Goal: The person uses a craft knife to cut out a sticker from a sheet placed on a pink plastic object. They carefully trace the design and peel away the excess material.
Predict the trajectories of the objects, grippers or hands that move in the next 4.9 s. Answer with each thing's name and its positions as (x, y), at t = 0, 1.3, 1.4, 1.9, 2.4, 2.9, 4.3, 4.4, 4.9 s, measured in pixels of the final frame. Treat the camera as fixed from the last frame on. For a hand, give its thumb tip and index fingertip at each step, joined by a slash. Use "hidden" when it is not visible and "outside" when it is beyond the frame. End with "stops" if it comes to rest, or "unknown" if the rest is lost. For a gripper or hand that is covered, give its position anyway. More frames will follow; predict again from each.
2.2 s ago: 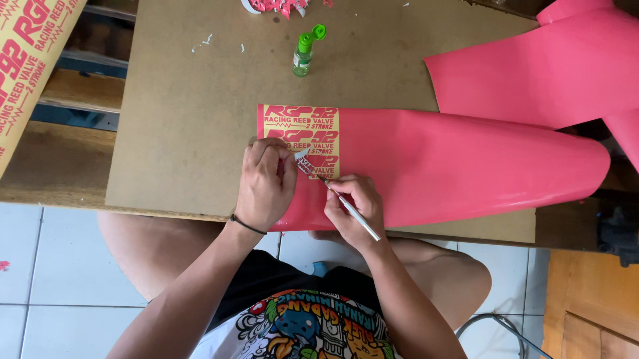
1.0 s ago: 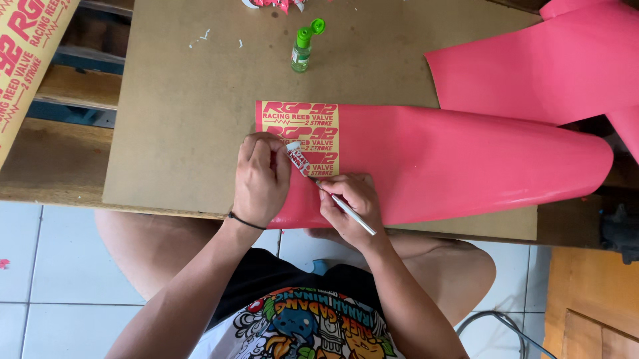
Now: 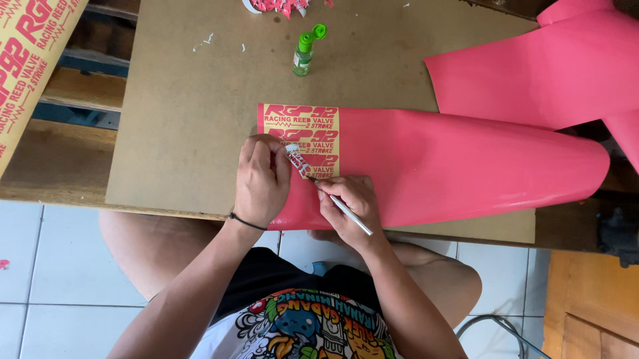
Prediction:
silver craft knife: (343, 207) (341, 197) (341, 197) (374, 189) (337, 203) (334, 197) (336, 190) (332, 189) (330, 189)
strip of excess vinyl: (298, 160) (294, 161) (295, 160) (290, 158) (286, 157) (283, 158) (267, 155) stops
left hand: (279, 151)/(278, 157) (274, 153)/(274, 157) (273, 152)/(274, 157) (270, 152)/(269, 156) (265, 149)/(262, 154) (261, 147)/(259, 149) (244, 141)/(251, 142) stops
right hand: (319, 193)/(319, 189) (319, 183)/(319, 173) (318, 185)/(317, 174) (354, 176)/(354, 163) (317, 187)/(317, 181) (317, 182)/(319, 175) (313, 173)/(315, 168) stops

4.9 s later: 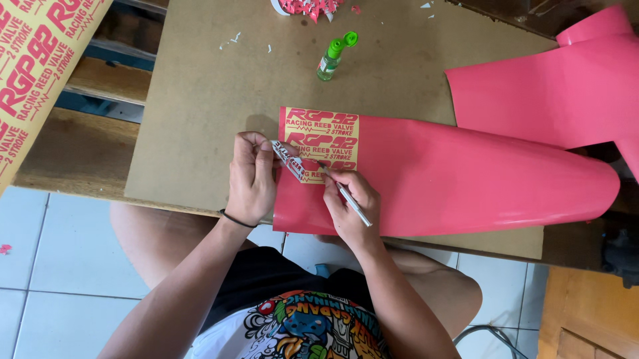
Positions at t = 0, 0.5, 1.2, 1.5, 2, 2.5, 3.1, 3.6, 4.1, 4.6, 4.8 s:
silver craft knife: (347, 195) (348, 197) (344, 198) (343, 198) (342, 197) (335, 202) (342, 202) (341, 201) (364, 189) (336, 199) (333, 202)
strip of excess vinyl: (287, 158) (285, 160) (284, 160) (284, 159) (285, 159) (284, 160) (281, 160) (275, 158) stops
left hand: (267, 141)/(273, 144) (263, 141)/(270, 142) (260, 140)/(266, 142) (261, 141)/(265, 142) (261, 140)/(265, 141) (259, 140)/(265, 142) (249, 139)/(255, 140) (239, 139)/(245, 139) stops
right hand: (328, 180)/(330, 176) (329, 181)/(330, 177) (324, 185)/(324, 181) (323, 184)/(325, 180) (323, 183)/(324, 178) (311, 192)/(311, 185) (319, 190)/(323, 178) (317, 193)/(319, 183) (335, 179)/(333, 170) (311, 188)/(311, 183) (310, 187)/(311, 184)

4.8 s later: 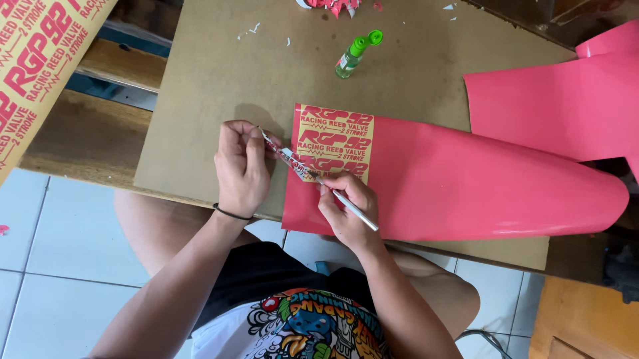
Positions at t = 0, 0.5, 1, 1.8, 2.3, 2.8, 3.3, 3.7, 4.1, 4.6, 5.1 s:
silver craft knife: (346, 203) (347, 203) (344, 203) (337, 200) (337, 203) (339, 204) (339, 205) (339, 204) (340, 205) (357, 197) (434, 218)
strip of excess vinyl: (286, 155) (279, 153) (271, 149) (240, 129) outside hidden hidden hidden hidden hidden hidden
left hand: (255, 130)/(260, 131) (244, 127)/(249, 128) (231, 124)/(237, 124) (197, 117)/(200, 117) outside outside outside outside outside (303, 42)/(286, 71) (327, 208)/(318, 165)
right hand: (324, 187)/(325, 184) (324, 188)/(324, 185) (322, 189)/(322, 185) (314, 189)/(314, 178) (318, 192)/(314, 181) (316, 191)/(315, 183) (317, 193)/(316, 186) (316, 192)/(315, 185) (317, 191)/(316, 186) (333, 185)/(333, 173) (411, 197)/(415, 185)

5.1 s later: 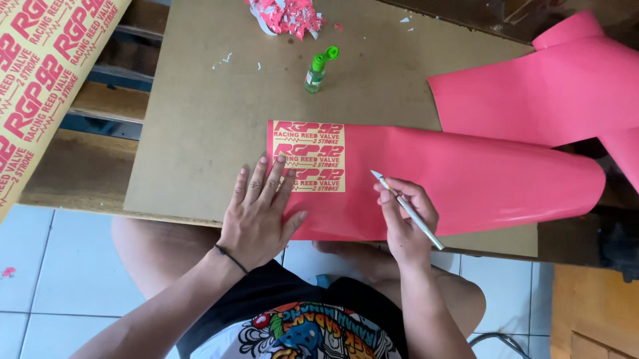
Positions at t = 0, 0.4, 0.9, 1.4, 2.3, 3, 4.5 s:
silver craft knife: (407, 209) (384, 217) (381, 218) (385, 220) (379, 188) (372, 187) (362, 176)
left hand: (305, 211)/(293, 171) (334, 231)/(323, 180) (324, 75)/(317, 48) (255, 51)/(241, 50) (332, 82)/(306, 35) (338, 238)/(301, 186) (337, 220)/(304, 174)
right hand: (383, 192)/(386, 180) (363, 205)/(364, 197) (363, 204)/(365, 196) (367, 204)/(369, 197) (359, 184)/(366, 168) (353, 182)/(360, 166) (346, 170)/(352, 156)

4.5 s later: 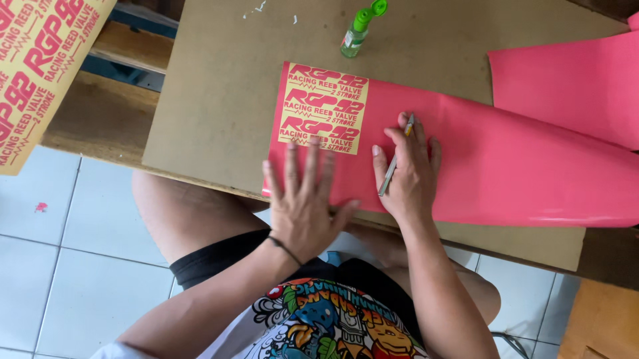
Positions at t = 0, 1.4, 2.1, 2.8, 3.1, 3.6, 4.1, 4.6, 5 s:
left hand: (362, 203)/(333, 149) (364, 191)/(341, 142) (386, 208)/(369, 161) (375, 206)/(361, 165) (307, 186)/(276, 143) (357, 188)/(339, 145) (363, 185)/(356, 145) (322, 179)/(293, 137) (360, 203)/(352, 163)

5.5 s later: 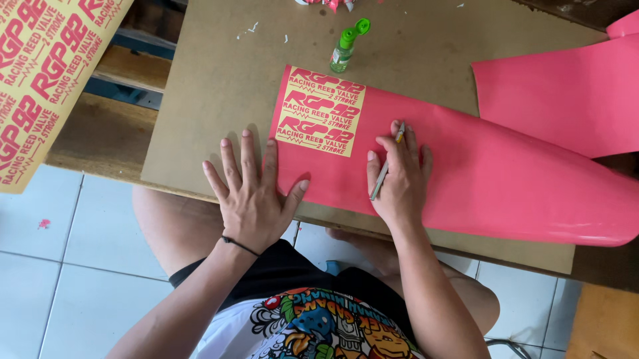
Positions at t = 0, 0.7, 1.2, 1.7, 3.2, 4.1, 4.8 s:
small green flip-cap bottle: (343, 51) (348, 45) (326, 18) (336, 31) stops
left hand: (309, 183)/(275, 141) (352, 54)/(355, 29) (335, 21)/outside (356, 110)/(346, 67) (357, 208)/(341, 164) (306, 207)/(283, 165) (337, 201)/(326, 162)

